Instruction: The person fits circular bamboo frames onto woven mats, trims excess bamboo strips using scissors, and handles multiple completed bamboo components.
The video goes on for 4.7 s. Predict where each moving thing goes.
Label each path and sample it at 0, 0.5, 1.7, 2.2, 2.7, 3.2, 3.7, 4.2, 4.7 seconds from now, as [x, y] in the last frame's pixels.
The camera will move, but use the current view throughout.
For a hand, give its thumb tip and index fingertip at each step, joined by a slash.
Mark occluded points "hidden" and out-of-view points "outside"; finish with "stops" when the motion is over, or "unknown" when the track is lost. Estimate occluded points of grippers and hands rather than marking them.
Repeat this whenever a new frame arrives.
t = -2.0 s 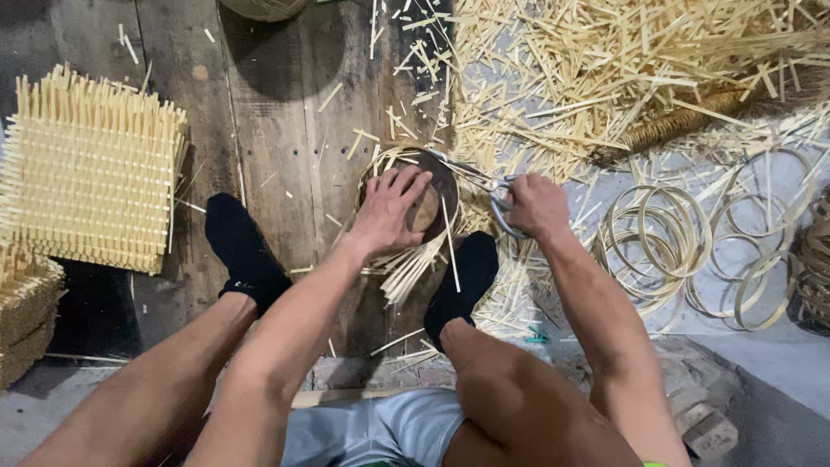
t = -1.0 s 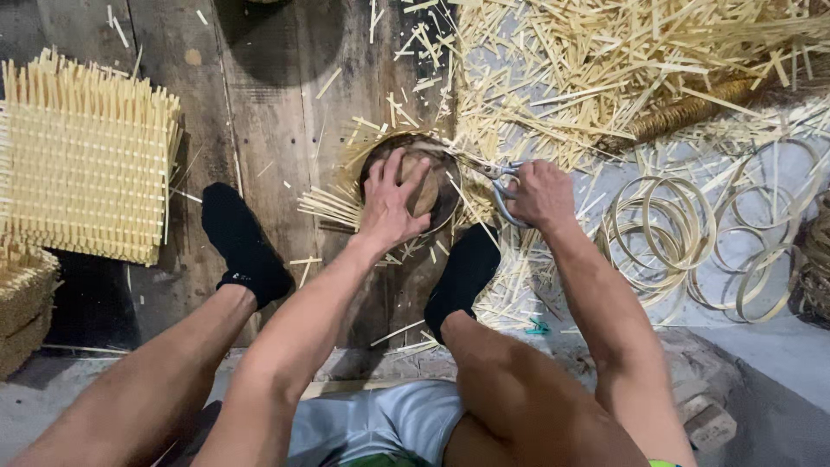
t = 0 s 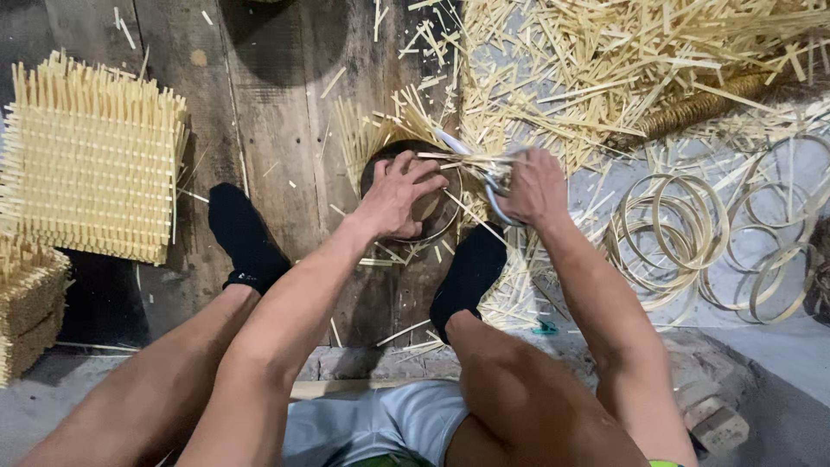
grey-handled metal scissors: [485, 173] [480, 165] [496, 184] [517, 165] [559, 144] stops
round dark wooden mold with knob: [411, 191] [405, 185] [409, 185] [410, 187] [418, 198] [422, 204] [414, 210] [410, 192] [405, 199]
round woven bamboo tray: [410, 189] [405, 185] [409, 185] [410, 187] [418, 198] [423, 204] [413, 210] [410, 193] [392, 199]
left hand: [409, 231]/[441, 180] [434, 212]/[412, 150] [432, 233]/[445, 169] [421, 236]/[449, 182] [414, 144]/[408, 142] [423, 148]/[415, 147] [371, 196]/[366, 192] [380, 218]/[389, 215] [371, 201]/[371, 185]
right hand: [493, 186]/[521, 175] [482, 186]/[515, 165] [505, 186]/[521, 179] [519, 179]/[537, 176] [482, 190]/[487, 184] [459, 183]/[464, 187] [456, 208]/[459, 211] [450, 209]/[449, 220] [434, 210]/[463, 165]

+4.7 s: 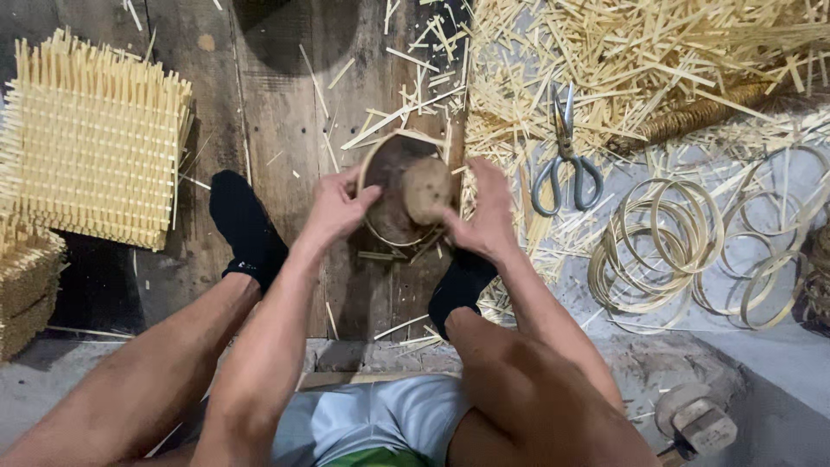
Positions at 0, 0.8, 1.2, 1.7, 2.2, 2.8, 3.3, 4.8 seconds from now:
round dark wooden mold with knob: [412, 189] [477, 180] [437, 169] [424, 169] [412, 170] [412, 170] [412, 170] hidden
round woven bamboo tray: [399, 189] [393, 162] [359, 147] [407, 157] outside outside outside hidden
woven bamboo mat piece: [93, 147] [93, 147] [93, 147] [93, 147] [93, 147] [93, 147] [93, 147] [401, 161]
left hand: [379, 190]/[378, 174] [339, 136]/[348, 136] [293, 103]/[308, 113] [427, 157]/[411, 131] [323, 77]/[338, 75] outside outside [369, 231]/[382, 207]
right hand: [441, 202]/[472, 159] [508, 188]/[482, 177] [437, 196]/[433, 191] [471, 206]/[465, 197] [461, 208]/[457, 201] [462, 207]/[456, 201] [461, 205]/[455, 201] [498, 158]/[450, 173]

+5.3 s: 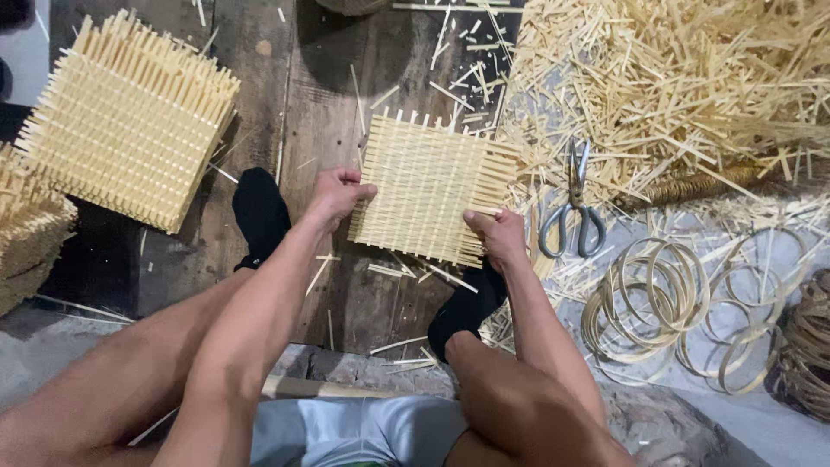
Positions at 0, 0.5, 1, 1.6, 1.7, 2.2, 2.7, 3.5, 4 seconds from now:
woven bamboo mat piece: [431, 189] [437, 186] [443, 182] stops
thin bamboo ring: hidden hidden hidden [737, 266] [760, 238] [582, 236] [472, 342] [492, 187] [476, 220]
left hand: [373, 190]/[363, 179] [399, 207]/[424, 188] [409, 234]/[444, 197] [451, 216]/[459, 175] [482, 207]/[480, 170] [474, 174]/[501, 164] [487, 178]/[495, 232] [402, 137]/[441, 166] [445, 138]/[435, 168]
right hand: [467, 216]/[469, 215] [469, 213]/[473, 213] [494, 211]/[500, 209] [693, 297]/[699, 297] [712, 287]/[707, 286] [672, 240]/[706, 200] [488, 288]/[489, 267] [587, 197]/[565, 178] [582, 181]/[548, 221]

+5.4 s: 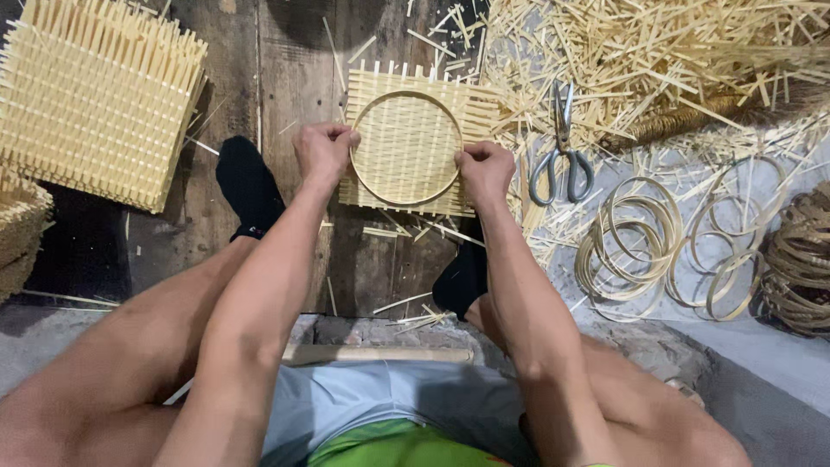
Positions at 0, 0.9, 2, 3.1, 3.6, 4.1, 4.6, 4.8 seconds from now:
grey-handled metal scissors: [563, 143] [563, 143] [563, 143] [563, 143] [556, 147] [542, 192] [460, 195] [493, 190]
round dark wooden mold with knob: hidden hidden hidden [431, 151] [406, 151] [417, 163] stops
woven bamboo mat piece: [410, 143] [410, 143] [428, 134] [448, 110] [417, 155] [417, 167] [408, 170] [410, 168]
thin bamboo ring: [406, 148] [411, 152] [423, 143] [445, 107] [406, 151] [415, 163] stops
left hand: [354, 135]/[348, 130] [358, 141]/[353, 136] [418, 102]/[418, 96] [441, 125]/[438, 88] [408, 177]/[394, 140] [429, 197]/[441, 143] [423, 201]/[429, 145] [434, 196]/[426, 139]
right hand: [460, 154]/[467, 151] [463, 158]/[466, 158] [384, 200]/[390, 152] [632, 128]/[639, 133] [542, 192]/[571, 178] [517, 206]/[523, 214] [447, 203]/[460, 222] [474, 213]/[491, 222]

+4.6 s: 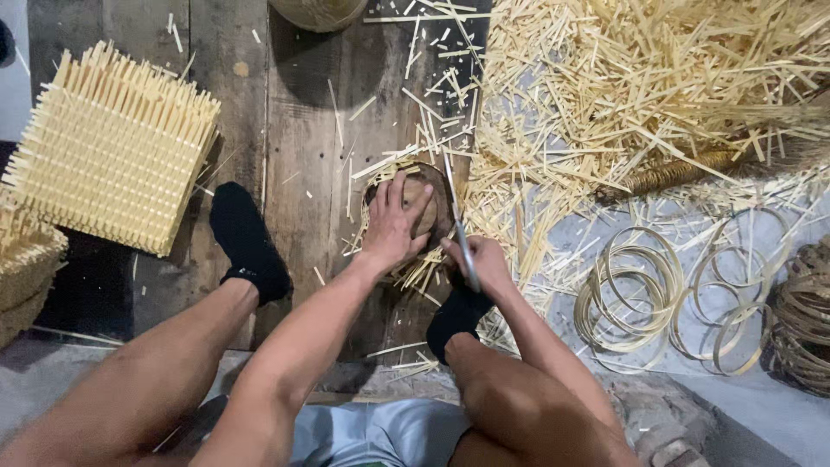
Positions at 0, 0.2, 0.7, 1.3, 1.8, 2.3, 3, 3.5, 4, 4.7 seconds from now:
grey-handled metal scissors: [460, 233] [492, 229] [484, 221] [503, 206] [495, 208] [490, 206] [491, 206] [495, 206] [496, 211] [480, 199]
left hand: [424, 240]/[429, 187] [435, 235]/[426, 182] [443, 225]/[422, 176] [435, 238]/[441, 186] [442, 237]/[431, 177] [433, 240]/[443, 184] [420, 258]/[453, 202] [433, 254]/[444, 193] [405, 259]/[454, 211] [434, 254]/[439, 191]
right hand: [446, 243]/[461, 260] [473, 252]/[492, 261] [492, 239]/[510, 230] [507, 219]/[522, 214] [504, 224]/[523, 213] [500, 220]/[521, 213] [498, 220]/[518, 213] [502, 220]/[523, 215] [500, 222]/[521, 214] [486, 222]/[511, 210]

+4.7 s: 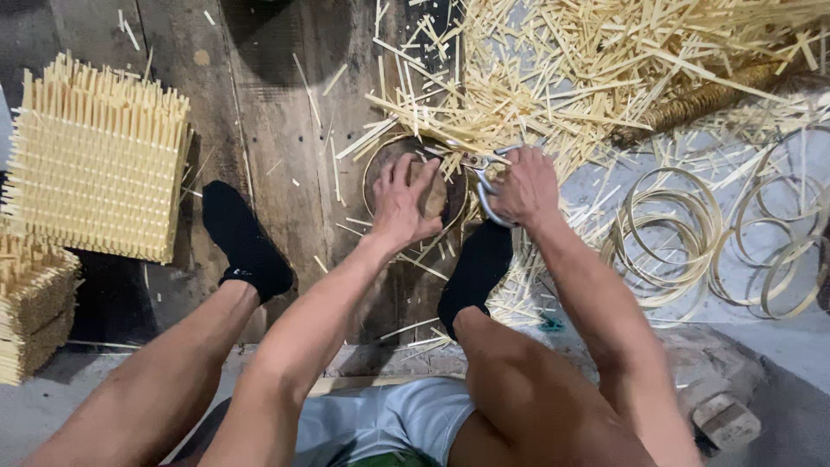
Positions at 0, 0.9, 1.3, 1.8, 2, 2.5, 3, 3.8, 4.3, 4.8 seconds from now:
grey-handled metal scissors: [480, 163] [491, 176] [538, 135] [548, 141] stops
round dark wooden mold with knob: [416, 187] [415, 183] [413, 185] [421, 197] [420, 196] [418, 195] [421, 183] [411, 179] [454, 181] [459, 190]
woven bamboo mat piece: [416, 187] [415, 183] [413, 185] [423, 194] [423, 193] [418, 195] [424, 185] [407, 172] [446, 163] [340, 155]
thin bamboo ring: [416, 187] [415, 183] [413, 185] [423, 194] [423, 193] [418, 195] [424, 185] [407, 173] [447, 161] [340, 155]
left hand: [436, 228]/[433, 160] [425, 232]/[447, 177] [423, 232]/[447, 176] [422, 145]/[414, 140] [422, 140]/[414, 137] [374, 182]/[368, 184] [382, 200]/[387, 195] [373, 201]/[373, 188] [425, 184]/[426, 160] [278, 126]/[300, 149]
right hand: [490, 186]/[518, 170] [498, 181]/[520, 162] [523, 172]/[558, 173] [459, 185]/[461, 182] [461, 184]/[464, 186] [457, 227]/[471, 222] [472, 208]/[470, 208] [507, 176]/[515, 172] [438, 205]/[474, 163] [474, 202]/[468, 191]

